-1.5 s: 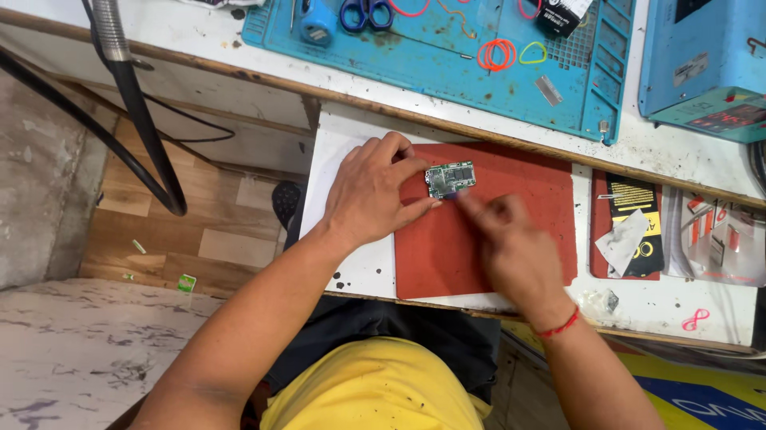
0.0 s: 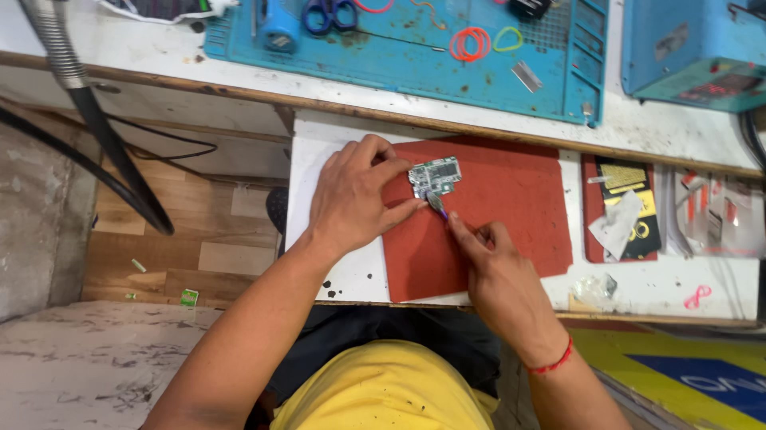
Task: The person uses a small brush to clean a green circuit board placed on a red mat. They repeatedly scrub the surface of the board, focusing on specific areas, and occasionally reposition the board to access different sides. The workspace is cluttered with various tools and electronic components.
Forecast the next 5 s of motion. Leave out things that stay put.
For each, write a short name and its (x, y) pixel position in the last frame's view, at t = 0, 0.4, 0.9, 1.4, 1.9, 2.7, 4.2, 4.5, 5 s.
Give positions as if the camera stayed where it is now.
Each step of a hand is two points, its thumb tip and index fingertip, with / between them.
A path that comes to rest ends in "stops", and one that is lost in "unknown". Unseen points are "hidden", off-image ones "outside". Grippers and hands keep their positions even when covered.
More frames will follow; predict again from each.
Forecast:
green circuit board: (434, 177) (435, 180) (428, 178) (436, 179) (426, 180) (428, 164) (416, 157) (418, 160) (420, 164)
small purple-handled brush: (444, 214) (440, 204) (438, 197) (436, 193) (433, 190) (453, 167) (440, 174) (452, 161) (452, 158)
left hand: (419, 204)/(408, 165) (417, 201)/(407, 163) (419, 202)/(407, 169) (422, 208)/(414, 170) (412, 206)/(402, 168) (412, 190)/(402, 151) (408, 190)/(387, 154) (407, 196)/(390, 156) (411, 197)/(393, 157)
right hand: (476, 246)/(449, 204) (465, 231)/(441, 189) (473, 236)/(451, 187) (473, 233)/(448, 187) (465, 226)/(442, 182) (485, 206)/(454, 167) (463, 208)/(445, 165) (471, 215)/(448, 171) (478, 208)/(451, 168)

